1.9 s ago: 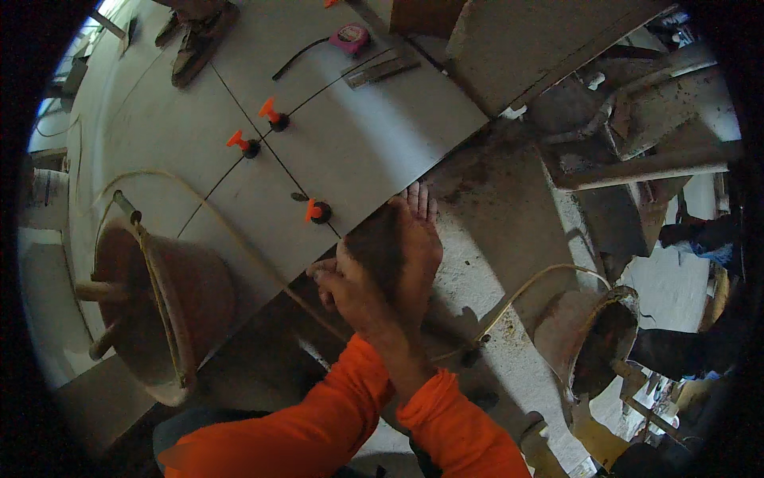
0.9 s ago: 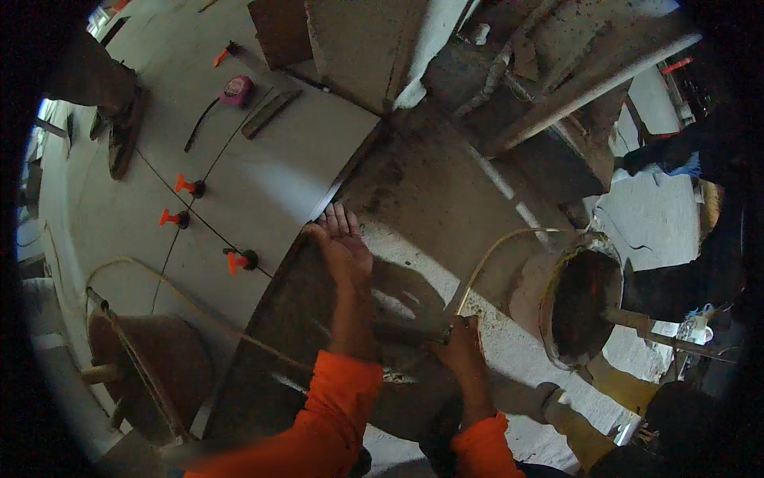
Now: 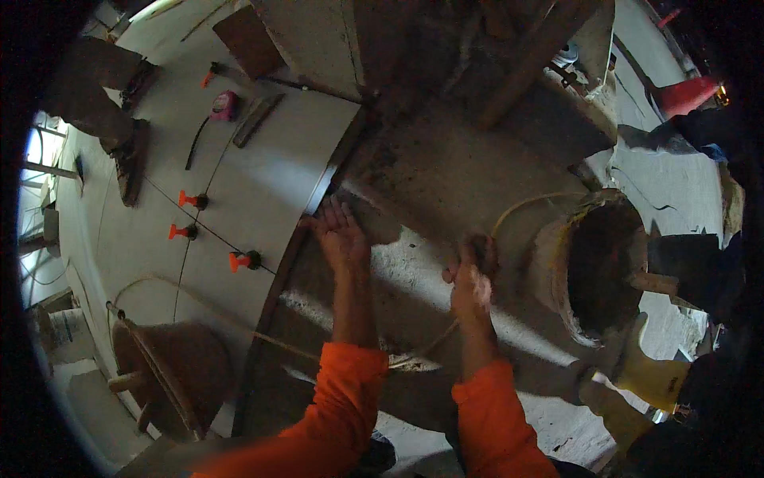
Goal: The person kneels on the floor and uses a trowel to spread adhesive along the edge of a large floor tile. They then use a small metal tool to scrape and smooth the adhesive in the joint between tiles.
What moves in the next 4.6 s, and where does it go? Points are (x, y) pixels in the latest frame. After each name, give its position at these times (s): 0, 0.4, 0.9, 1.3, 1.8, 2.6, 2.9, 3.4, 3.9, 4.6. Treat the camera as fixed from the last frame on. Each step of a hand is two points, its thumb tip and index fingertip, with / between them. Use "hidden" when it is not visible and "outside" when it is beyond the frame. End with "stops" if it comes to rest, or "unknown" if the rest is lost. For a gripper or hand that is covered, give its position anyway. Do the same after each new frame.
hammer with wooden handle: (418, 227) (400, 210) (405, 215) (387, 230) (382, 232) (389, 235) (392, 226) (432, 243) (428, 250) (443, 238)
left hand: (302, 222)/(319, 205) (299, 224)/(318, 209) (298, 227)/(320, 201) (298, 229)/(331, 197) (297, 244)/(318, 213) (298, 235)/(321, 212) (294, 240)/(316, 213) (302, 239)/(321, 219) stops
right hand: (472, 248)/(474, 246) (457, 230)/(465, 221) (456, 234)/(464, 226) (448, 253)/(453, 241) (442, 255)/(449, 244) (441, 257)/(451, 244) (447, 247)/(457, 237) (465, 262)/(488, 248) (284, 303)/(290, 289) (457, 259)/(481, 240)

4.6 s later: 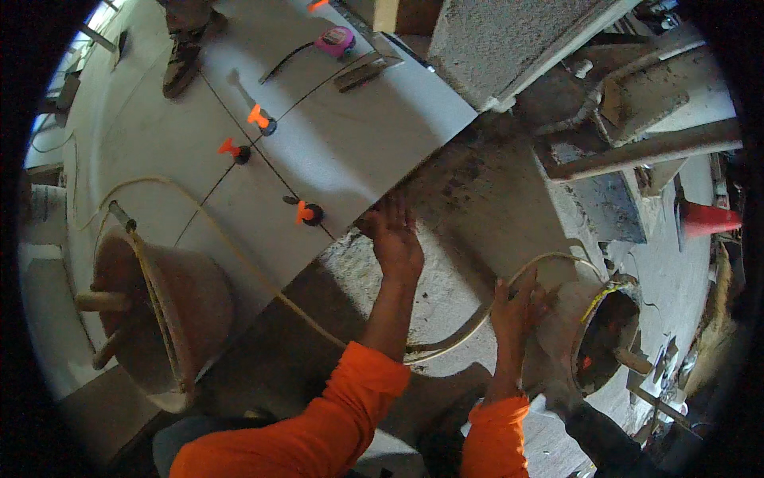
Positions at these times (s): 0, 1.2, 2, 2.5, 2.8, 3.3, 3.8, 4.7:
hammer with wooden handle: (485, 261) (430, 302) (424, 315) (422, 311) (439, 301) (458, 228) (451, 240) (453, 241)
right hand: (495, 285)/(518, 276) (451, 309)/(450, 308) (435, 325)/(436, 320) (426, 325)/(433, 313) (465, 340)/(470, 330) (493, 275)/(496, 277) stops

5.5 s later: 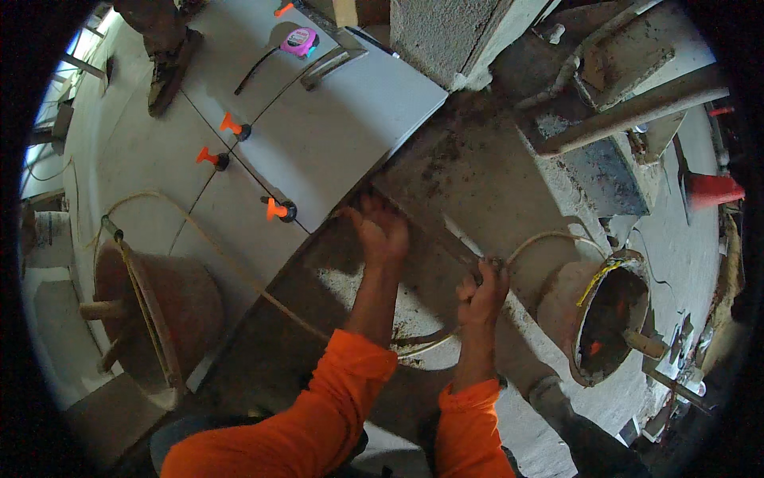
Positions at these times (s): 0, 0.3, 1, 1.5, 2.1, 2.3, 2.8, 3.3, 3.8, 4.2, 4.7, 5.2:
hammer with wooden handle: (436, 228) (453, 234) (463, 241) (463, 241) (463, 241) (463, 241) (481, 254) (436, 294) (432, 271) stops
left hand: (335, 206)/(370, 178) (332, 208)/(365, 178) (338, 207)/(366, 178) (340, 205)/(369, 177) (342, 205)/(366, 178) (344, 204)/(366, 179) (359, 190)/(368, 174) (366, 182)/(375, 165) (383, 174)/(385, 165) (377, 175)/(379, 167) stops
right hand: (479, 263)/(486, 259) (494, 275)/(495, 272) (339, 283)/(348, 257) (307, 277)/(321, 240) (389, 305)/(397, 285) (485, 285)/(507, 274) (492, 305)/(508, 298) (449, 320)/(465, 303) (443, 293)/(461, 284) (446, 293)/(452, 284) (448, 292)/(458, 282) (438, 300)/(450, 290)

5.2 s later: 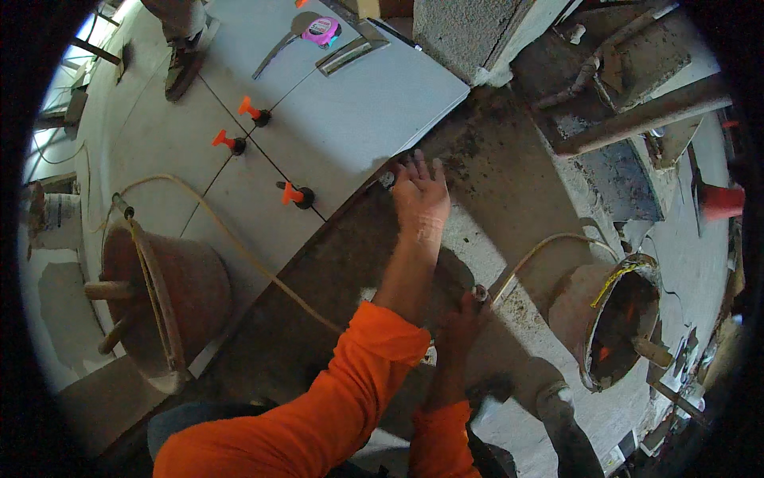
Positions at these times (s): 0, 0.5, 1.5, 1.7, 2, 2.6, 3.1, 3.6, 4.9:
hammer with wooden handle: (446, 261) (444, 249) (500, 221) (500, 221) (500, 221) (500, 221) (500, 221) (500, 221) (464, 293)
left hand: (394, 166)/(399, 158) (392, 167)/(398, 156) (404, 166)/(401, 157) (399, 168)/(396, 159) (397, 173)/(395, 165) (409, 175)/(405, 166) (408, 174)/(406, 164) (410, 178)/(404, 167) (413, 159)/(413, 146)
right hand: (451, 296)/(463, 287) (457, 283)/(472, 274) (394, 295)/(417, 274) (334, 268)/(350, 243) (306, 266)/(320, 241) (309, 259)/(324, 238) (309, 260)/(323, 239) (462, 273)/(488, 273) (496, 319)/(489, 323)

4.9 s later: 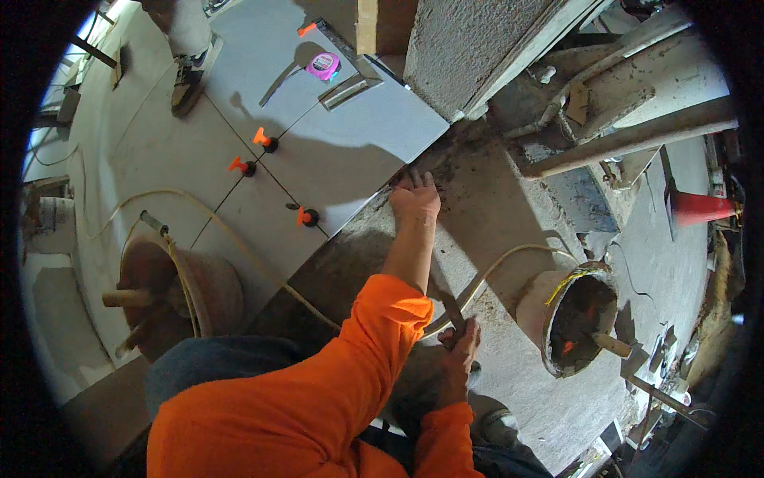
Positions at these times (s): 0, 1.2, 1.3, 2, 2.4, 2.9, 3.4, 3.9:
hammer with wooden handle: (442, 295) (424, 270) (424, 270) (444, 265) stops
right hand: (469, 317)/(464, 320) (446, 284)/(442, 290) (447, 284)/(443, 290) (321, 256)/(332, 241) (319, 259)/(327, 247) (317, 264)/(322, 252) (405, 266)/(409, 258) (410, 146)/(439, 139)

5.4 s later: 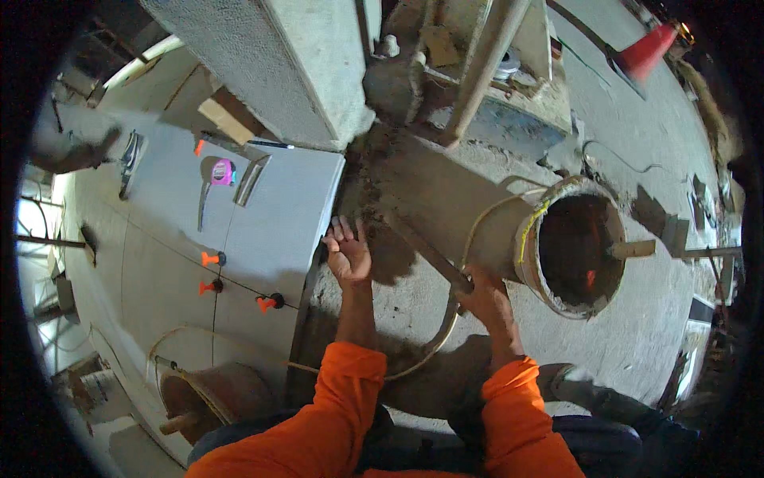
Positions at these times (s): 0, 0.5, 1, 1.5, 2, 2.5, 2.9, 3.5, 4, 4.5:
hammer with wooden handle: (427, 252) (402, 230) (393, 226) (391, 239) (404, 228) (406, 224) (400, 226) (407, 221) (424, 235) (410, 273)
left hand: (331, 240)/(332, 230) (322, 235)/(329, 219) (323, 239)/(328, 221) (323, 238)/(329, 221) (327, 239)/(329, 222) (328, 240)/(330, 223) (330, 239)/(329, 224) (330, 238)/(329, 221) (327, 237)/(330, 223) (326, 227)/(335, 212)
right hand: (457, 294)/(467, 271) (446, 241)/(450, 241) (438, 232)/(443, 236) (438, 240)/(446, 244) (442, 232)/(450, 236) (436, 234)/(445, 234) (441, 228)/(453, 230) (441, 226)/(454, 226) (463, 241)/(473, 241) (447, 271)/(452, 269)

